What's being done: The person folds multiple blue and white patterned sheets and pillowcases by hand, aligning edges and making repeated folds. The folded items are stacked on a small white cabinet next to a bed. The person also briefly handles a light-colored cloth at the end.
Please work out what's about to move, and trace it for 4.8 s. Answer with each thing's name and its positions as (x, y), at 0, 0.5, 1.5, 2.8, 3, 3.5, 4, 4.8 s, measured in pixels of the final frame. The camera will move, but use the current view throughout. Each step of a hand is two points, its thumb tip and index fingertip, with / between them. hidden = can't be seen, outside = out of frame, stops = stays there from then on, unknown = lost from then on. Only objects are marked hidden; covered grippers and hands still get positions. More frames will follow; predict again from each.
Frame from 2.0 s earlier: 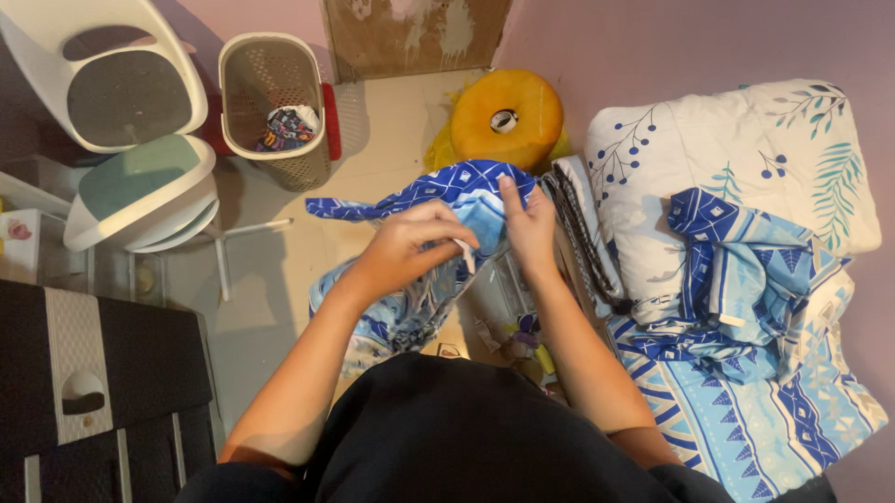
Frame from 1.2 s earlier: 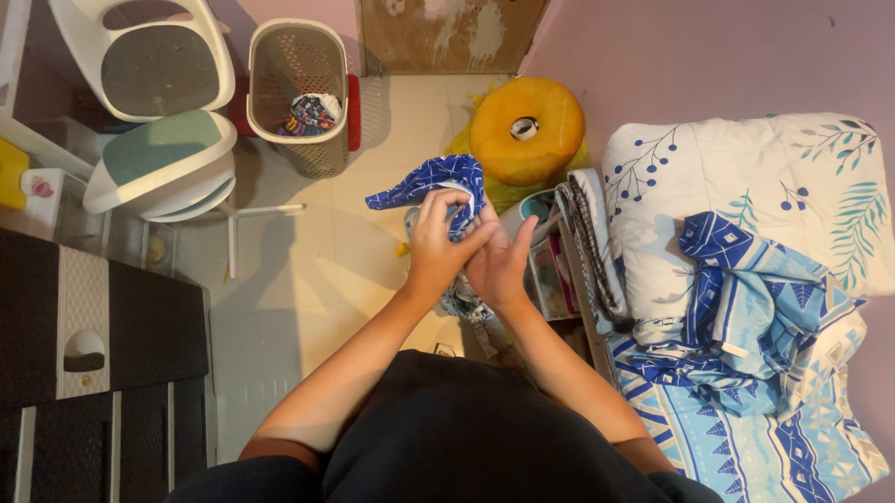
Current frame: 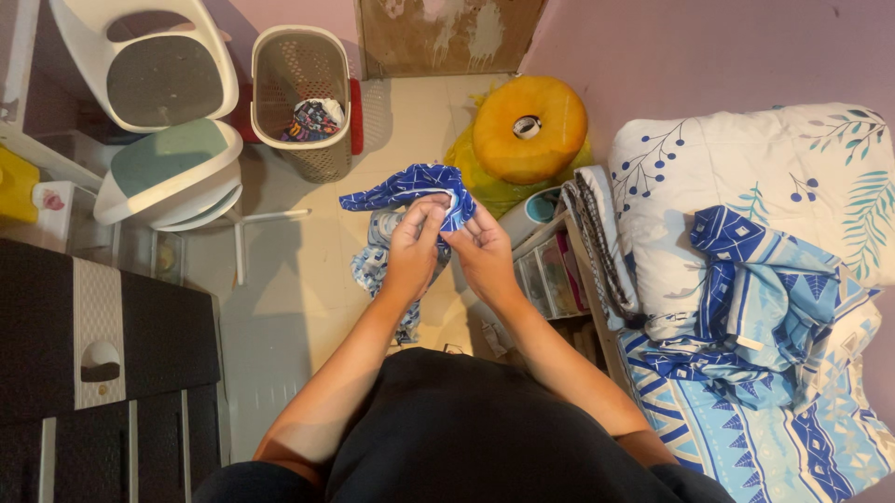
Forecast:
blue and white patterned fitted sheet: (406, 217) (431, 226) (452, 205) (407, 258) (374, 237) (401, 155) (413, 250) (413, 259)
left hand: (440, 213)/(451, 212) (452, 216)/(452, 210) (226, 222)/(224, 208) (121, 209)/(116, 200) (161, 159)/(153, 137) (431, 186)/(425, 167) (403, 201)/(396, 198) (330, 184)/(331, 169)
right hand: (449, 235)/(455, 194) (461, 221)/(450, 203) (682, 98)/(669, 93) (675, 132)/(664, 130) (584, 112)/(571, 114) (443, 194)/(435, 177) (467, 227)/(460, 212) (554, 195)/(553, 178)

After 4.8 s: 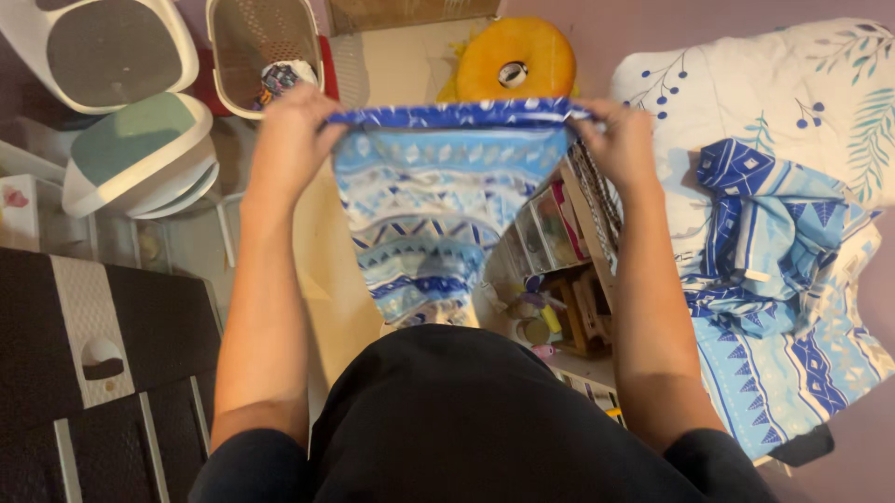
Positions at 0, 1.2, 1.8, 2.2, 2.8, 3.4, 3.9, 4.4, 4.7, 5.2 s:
blue and white patterned fitted sheet: (436, 203) (393, 178) (428, 189) (542, 166) (613, 259) outside (836, 220) outside (892, 267) (847, 293)
left hand: (344, 132)/(344, 114) (335, 21)/(323, 18) (426, 238)/(416, 223) (426, 233)/(422, 220) (402, 254)/(405, 229) outside (706, 117)/(762, 106) (890, 22)/outside (779, 155)/(844, 155) (802, 324)/(853, 287)
right hand: (574, 121)/(572, 103) (456, 151)/(444, 158) (488, 105)/(486, 114) (755, 102)/(735, 104) outside outside outside outside outside outside

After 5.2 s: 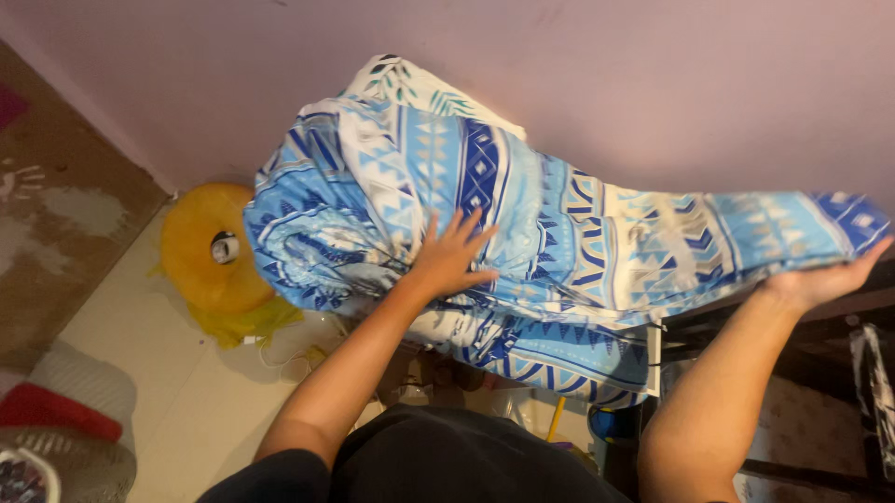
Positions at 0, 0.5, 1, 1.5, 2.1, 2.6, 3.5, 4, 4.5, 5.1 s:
blue and white patterned fitted sheet: (510, 224) (407, 180) (392, 212) (428, 242) (434, 234) (516, 16) (458, 204) (406, 188) (361, 184) (361, 181)
left hand: (499, 280)/(499, 225) (136, 223)/(236, 194) (201, 218)/(201, 186) (337, 173)/(338, 105) (321, 172)/(326, 162) unknown
right hand: (891, 245)/(866, 200) (225, 218)/(218, 220) (437, 163)/(457, 130) (529, 163)/(524, 165) (616, 139)/(592, 139) (776, 90)/(778, 46) (585, 233)/(563, 205) (385, 189)/(383, 127) (343, 195)/(344, 156) (384, 185)/(379, 182)

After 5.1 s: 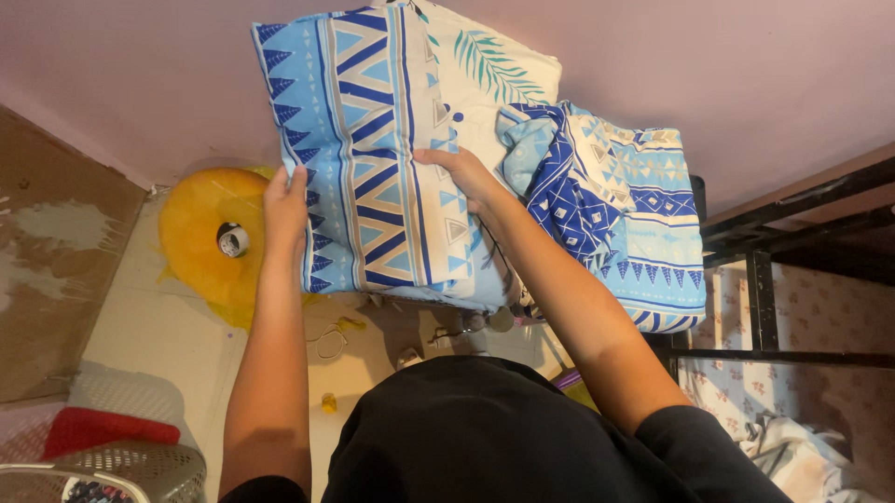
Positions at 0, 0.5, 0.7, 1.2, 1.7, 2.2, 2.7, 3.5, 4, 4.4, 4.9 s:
blue and white patterned fitted sheet: (375, 154) (427, 160) (527, 166) (697, 179) (658, 197) (650, 292) stops
blue and white patterned pillowcase: (562, 182) (562, 182) (562, 182) (562, 182) (605, 167) (496, 251) (565, 281) (591, 418) (618, 451) (659, 446) (644, 490)
left hand: (302, 167)/(309, 158) (361, 152)/(362, 137) (453, 130)/(454, 105) (650, 175)/(650, 143) (532, 145)/(526, 120) (500, 167)/(498, 160) (498, 222)/(520, 233) (576, 437)/(589, 359) (573, 361)/(582, 349) (549, 302)/(563, 285) outside/(682, 472)
right hand: (423, 154)/(411, 152) (495, 163)/(485, 142) (604, 153)/(595, 120) (739, 196)/(756, 168) (631, 239)/(660, 201) (591, 295)/(628, 208) (602, 302)/(587, 275) (606, 423)/(616, 407) (687, 495)/(701, 479) outside (665, 496)/(678, 474)

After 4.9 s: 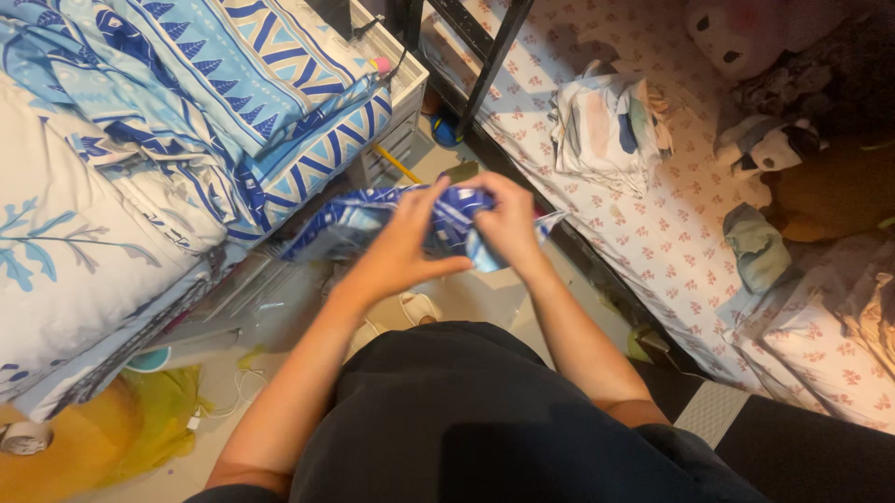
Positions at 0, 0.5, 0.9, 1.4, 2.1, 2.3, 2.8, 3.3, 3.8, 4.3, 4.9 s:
blue and white patterned pillowcase: (427, 226) (434, 244) (395, 238) (393, 254) (337, 257) (339, 251) (356, 253) (337, 306) (345, 279) (382, 233) (335, 236)
left hand: (449, 256)/(434, 183) (362, 227)/(392, 202) (220, 255)/(244, 233) (252, 337)/(246, 337) (207, 386)/(219, 364) (207, 371)/(206, 373) (172, 326)/(155, 324) (323, 256)/(300, 239) (277, 301)/(278, 296) (239, 339)/(234, 311) (46, 389)/(44, 382)
right hand: (483, 209)/(468, 186) (485, 205)/(476, 183) (546, 215)/(540, 204) (533, 155)/(532, 143) (467, 115)/(448, 113) (475, 109)/(460, 109) (529, 134)/(549, 141) (351, 251)/(338, 223) (353, 206)/(353, 201) (510, 60)/(510, 68) (599, 13)/(587, 25)

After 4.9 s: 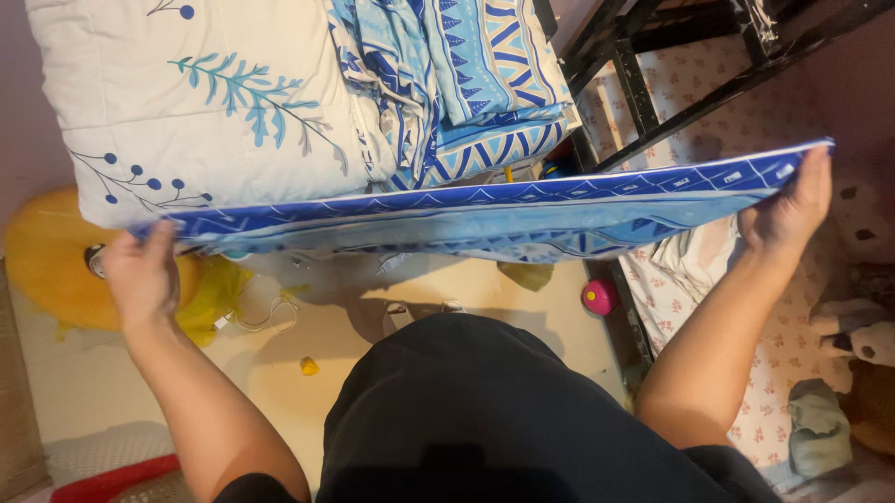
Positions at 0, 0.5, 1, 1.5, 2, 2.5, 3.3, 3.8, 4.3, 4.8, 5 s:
blue and white patterned pillowcase: (482, 217) (459, 175) (464, 173) (519, 217) (548, 234) (512, 203) (489, 222) (511, 194) (493, 227) (493, 221) (461, 211)
left hand: (177, 219)/(176, 213) (336, 166)/(329, 178) (525, 209)/(524, 216) (513, 204)/(500, 177) (446, 206)/(435, 187) (393, 178)/(385, 161) (404, 157)/(401, 139) (541, 232)/(535, 197) (493, 209)/(476, 149) (510, 195)/(514, 176) (499, 162)/(499, 136)
right hand: (807, 147)/(788, 151) (618, 136)/(613, 141) (540, 214)/(541, 197) (591, 231)/(593, 225) (695, 209)/(696, 208) (664, 201)/(661, 199) (605, 189)/(598, 170) (548, 220)/(548, 200) (558, 203)/(558, 191) (483, 244)/(498, 206) (463, 248)/(474, 211)

